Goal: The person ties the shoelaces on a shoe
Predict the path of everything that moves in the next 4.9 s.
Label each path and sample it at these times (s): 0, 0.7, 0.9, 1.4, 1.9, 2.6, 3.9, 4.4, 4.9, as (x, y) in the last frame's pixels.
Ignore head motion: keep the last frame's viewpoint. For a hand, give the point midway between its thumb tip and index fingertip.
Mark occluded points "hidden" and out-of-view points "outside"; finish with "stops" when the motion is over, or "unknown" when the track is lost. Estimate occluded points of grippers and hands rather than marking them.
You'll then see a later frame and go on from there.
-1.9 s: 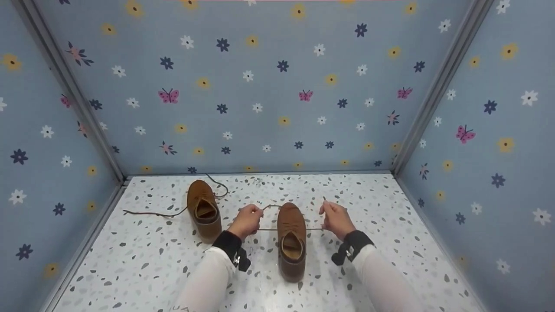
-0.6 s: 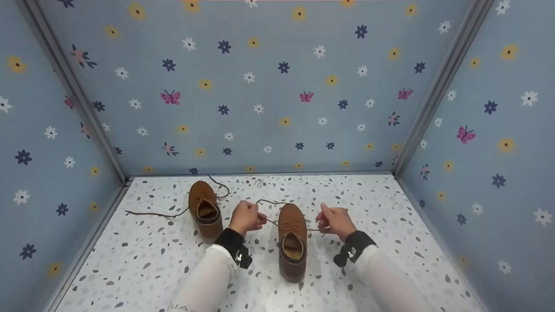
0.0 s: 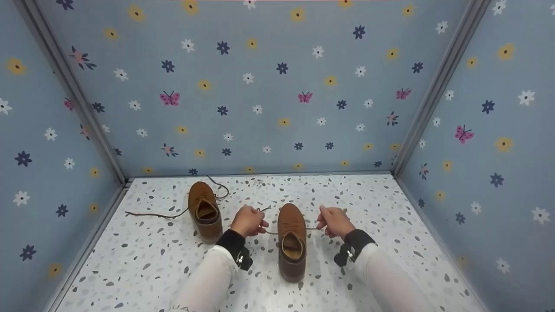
brown shoelace: (292, 230) (292, 230) (292, 230) (292, 229) (291, 229) (290, 227) (287, 226) (279, 227) (279, 227)
left hand: (256, 211) (258, 220) (260, 223) (262, 223) stops
right hand: (313, 210) (312, 213) (313, 211) (316, 207) (314, 199) (295, 192) (290, 215) (276, 229) (277, 230)

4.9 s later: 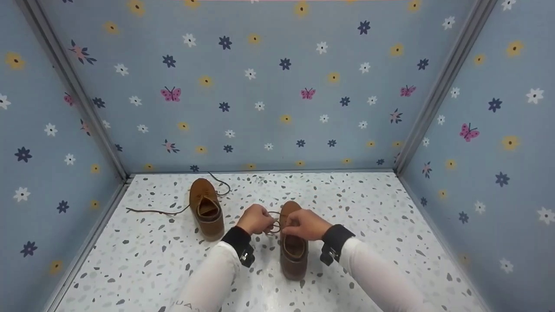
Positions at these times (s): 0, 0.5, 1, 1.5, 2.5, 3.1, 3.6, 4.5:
brown shoelace: (281, 225) (284, 223) (285, 223) (287, 222) (286, 222) (286, 223) (288, 224) (297, 228)
left hand: (267, 219) (259, 209) (261, 207) (262, 214) (252, 209) (263, 212) (269, 215) (286, 233)
right hand: (279, 228) (284, 220) (288, 219) (291, 218) (293, 212) stops

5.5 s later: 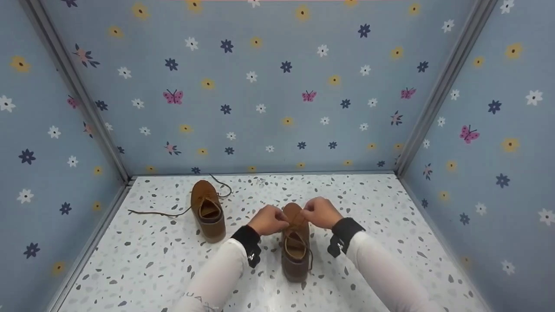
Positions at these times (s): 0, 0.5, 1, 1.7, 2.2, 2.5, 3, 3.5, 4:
right hand: (298, 211) (300, 209) (301, 206) (293, 203) (302, 197) (304, 200) (296, 227) (290, 234) (290, 232)

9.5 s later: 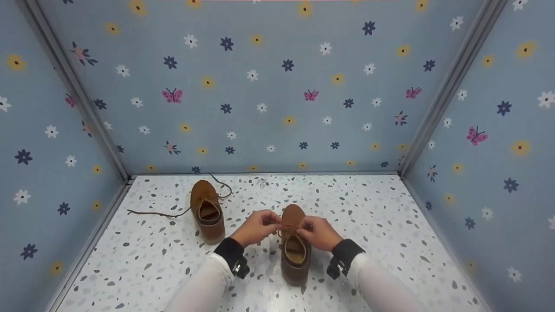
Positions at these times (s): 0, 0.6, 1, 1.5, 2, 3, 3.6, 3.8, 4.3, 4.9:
left hand: (275, 221) (284, 220) stops
right hand: (292, 228) (292, 227) (291, 227) (291, 227) (296, 227) (290, 245) (295, 243) (298, 240) (303, 235) (304, 232)

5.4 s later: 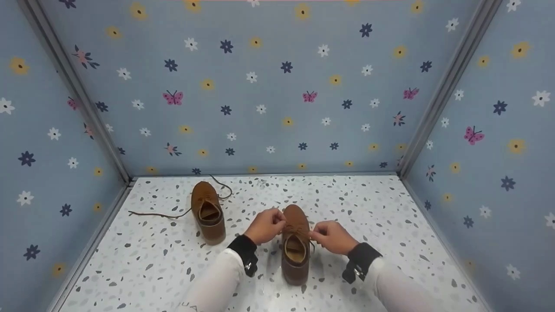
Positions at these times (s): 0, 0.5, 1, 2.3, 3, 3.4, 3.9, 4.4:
left hand: (279, 218) (278, 220) (275, 221) (268, 224) (264, 224) (262, 225) stops
right hand: (306, 233) (309, 231) (313, 230) (321, 228) (326, 227) (326, 226) (326, 228) (322, 236)

